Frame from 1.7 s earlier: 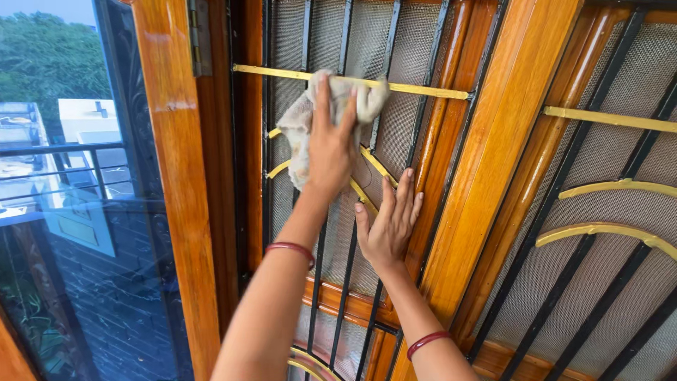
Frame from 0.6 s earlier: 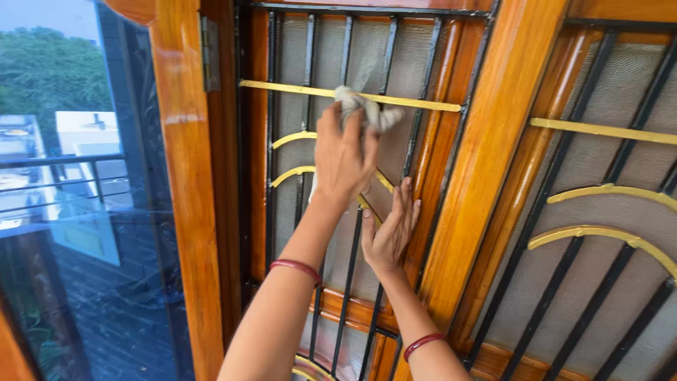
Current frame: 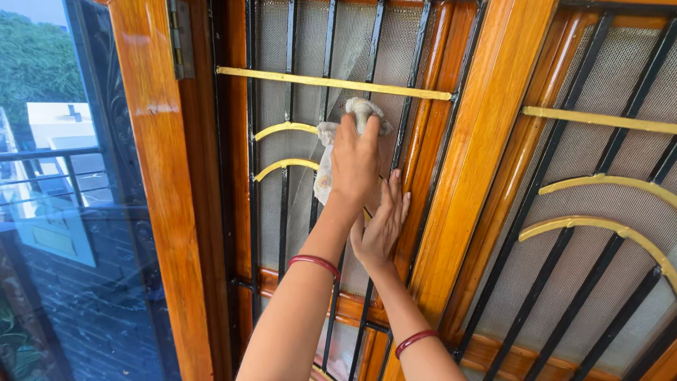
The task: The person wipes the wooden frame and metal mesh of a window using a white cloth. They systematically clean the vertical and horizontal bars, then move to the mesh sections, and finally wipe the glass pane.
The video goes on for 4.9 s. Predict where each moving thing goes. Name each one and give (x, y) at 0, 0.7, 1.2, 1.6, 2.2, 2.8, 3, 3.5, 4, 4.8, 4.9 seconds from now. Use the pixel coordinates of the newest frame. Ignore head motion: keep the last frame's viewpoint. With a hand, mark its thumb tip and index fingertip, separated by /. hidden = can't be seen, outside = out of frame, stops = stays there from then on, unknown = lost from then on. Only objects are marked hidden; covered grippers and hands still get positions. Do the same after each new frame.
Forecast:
white cleaning cloth: (341, 143) (402, 111) (383, 159) (372, 183) (313, 218) (263, 180) (263, 189) (323, 209) (261, 211) (272, 220) (272, 225)
left hand: (368, 143)/(374, 121) (396, 138)/(406, 113) (398, 178)/(409, 161) (403, 211)/(401, 200) (311, 249)/(328, 224) (271, 181)/(259, 154) (285, 175)/(281, 152) (371, 214)/(372, 204) (249, 201)/(245, 188) (287, 215)/(278, 195) (286, 222)/(278, 203)
right hand: (356, 204)/(385, 181) (366, 209)/(399, 188) (370, 206)/(408, 188) (357, 216)/(413, 199) (381, 255)/(388, 235) (368, 203)/(394, 179) (369, 203)/(396, 181) (377, 206)/(397, 184) (368, 209)/(394, 184) stops

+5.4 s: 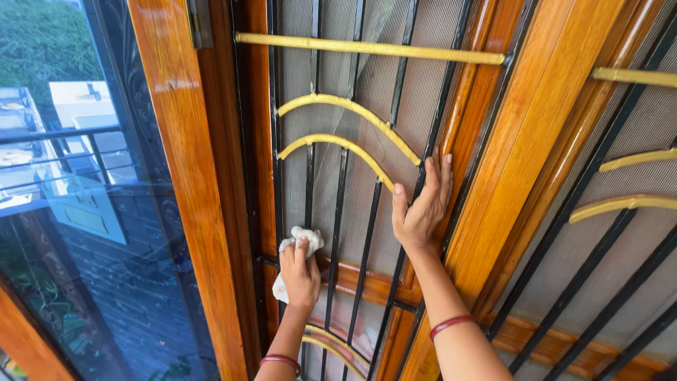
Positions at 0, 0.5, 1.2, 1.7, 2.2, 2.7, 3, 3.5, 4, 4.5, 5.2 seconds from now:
white cleaning cloth: (297, 254) (324, 231) (340, 169) (343, 173) (334, 192) (326, 231) (323, 260) (354, 220) (359, 217) (351, 256) (358, 275)
left hand: (308, 257)/(305, 239) (326, 229)/(314, 216) (356, 172)/(336, 156) (352, 174)/(336, 150) (345, 194)/(348, 167) (337, 233)/(344, 208) (334, 268)/(341, 241) (379, 226)/(374, 198) (386, 223)/(389, 195) (373, 265)/(378, 243) (387, 287)/(384, 260)
right hand: (400, 183)/(428, 160) (402, 184)/(432, 161) (402, 185)/(430, 162) (401, 185)/(430, 161) (401, 185)/(429, 161) (400, 187)/(428, 159) (393, 206)/(423, 177) (396, 236)/(419, 211) (397, 239)/(417, 216) (397, 242)/(416, 218) (404, 265)/(408, 236)

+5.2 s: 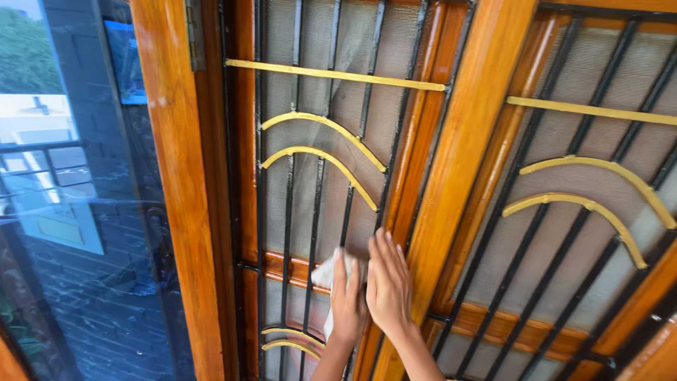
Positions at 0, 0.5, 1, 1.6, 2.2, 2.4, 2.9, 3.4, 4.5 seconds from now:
white cleaning cloth: (334, 275) (359, 254) (351, 281) (272, 249) (213, 149) (213, 166) (222, 207) (283, 288) (231, 195)
left hand: (360, 285)/(357, 260) (383, 254)/(387, 233) (370, 290)/(378, 267) (291, 267)/(290, 246) (234, 161)/(237, 132) (233, 178)/(238, 152) (241, 219)/(244, 194) (251, 258)/(264, 251) (200, 197)/(194, 171)
right hand: (374, 262)/(377, 236) (410, 276)/(406, 255) (409, 278)/(405, 258) (405, 277)/(399, 258) (388, 273)/(399, 255) (389, 273)/(399, 257) (394, 273)/(400, 258) (342, 291)/(359, 263) (220, 208)/(212, 186)

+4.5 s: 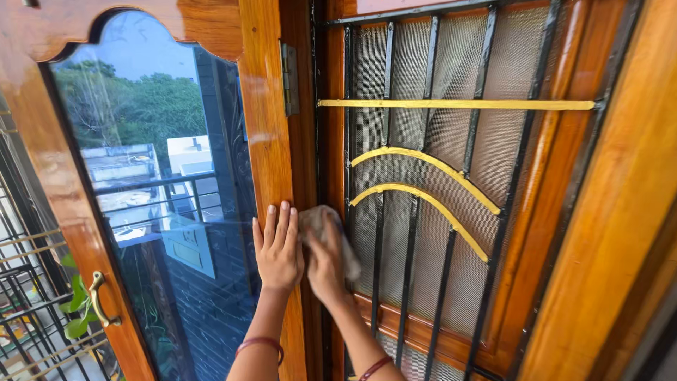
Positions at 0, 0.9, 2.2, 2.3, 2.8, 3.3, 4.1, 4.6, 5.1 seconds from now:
white cleaning cloth: (326, 233) (328, 267) (298, 123) (309, 95) (296, 128) (300, 202) (310, 181) (300, 200) (302, 228)
left hand: (297, 234)/(293, 208) (287, 235)/(287, 213) (281, 236)/(285, 214) stops
right hand: (315, 245)/(308, 223) (336, 277)/(326, 267) (307, 117)/(292, 107) (320, 98)/(306, 82) (302, 136)/(299, 118) (303, 202)/(299, 193) (317, 193)/(315, 171) (305, 209)/(299, 187) (312, 237)/(303, 217)

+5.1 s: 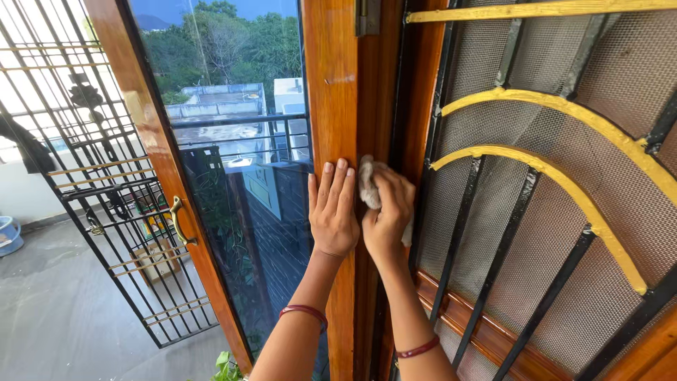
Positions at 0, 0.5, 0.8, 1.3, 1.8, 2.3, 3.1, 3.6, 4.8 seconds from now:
white cleaning cloth: (370, 185) (373, 213) (371, 133) (376, 204) (370, 249) (376, 194) (367, 284) (397, 359) (457, 235)
left hand: (347, 194)/(348, 167) (350, 193)/(349, 168) (343, 193)/(348, 166) (346, 192)/(348, 165) (345, 192)/(349, 165) (346, 194)/(350, 165) (347, 194)/(354, 167) (394, 312)/(376, 261) (482, 246)/(464, 215)
right hand: (380, 198)/(372, 172) (387, 220)/(378, 194) (387, 158)/(386, 118) (378, 212)/(370, 185) (381, 258)/(373, 236) (374, 210)/(374, 174) (373, 307)/(365, 288) (416, 349)/(412, 333) (589, 302)/(636, 272)

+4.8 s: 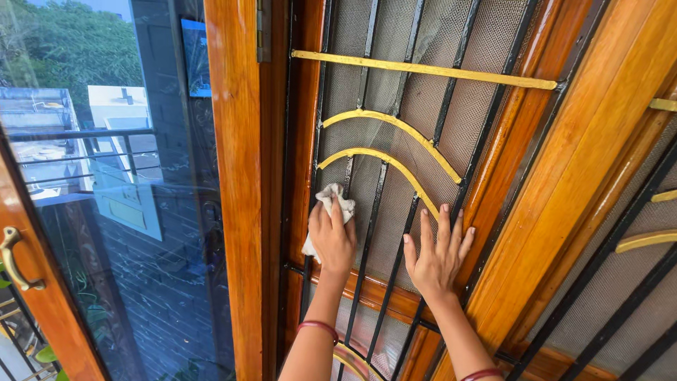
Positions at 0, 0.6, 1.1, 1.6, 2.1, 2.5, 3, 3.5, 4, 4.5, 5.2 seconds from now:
white cleaning cloth: (330, 212) (328, 247) (320, 290) (378, 228) (371, 239) (359, 282) (347, 322) (414, 238) (403, 258) (393, 327) (524, 153)
left hand: (347, 217)/(333, 196) (336, 257)/(327, 240) (328, 302)/(320, 284) (381, 231)/(367, 206) (375, 240)/(361, 223) (363, 287)/(351, 270) (350, 332)/(340, 309) (415, 243)/(396, 215) (405, 264)/(389, 245) (385, 325)/(372, 306) (525, 166)/(549, 125)
right hand: (408, 235)/(425, 211) (407, 236)/(427, 215) (416, 237)/(440, 220) (423, 237)/(448, 220) (423, 239)/(445, 221) (423, 238)/(444, 220) (425, 236)/(442, 217) (444, 312)/(458, 287) (485, 298)/(490, 277) (486, 304)/(492, 284) (491, 305)/(501, 288)

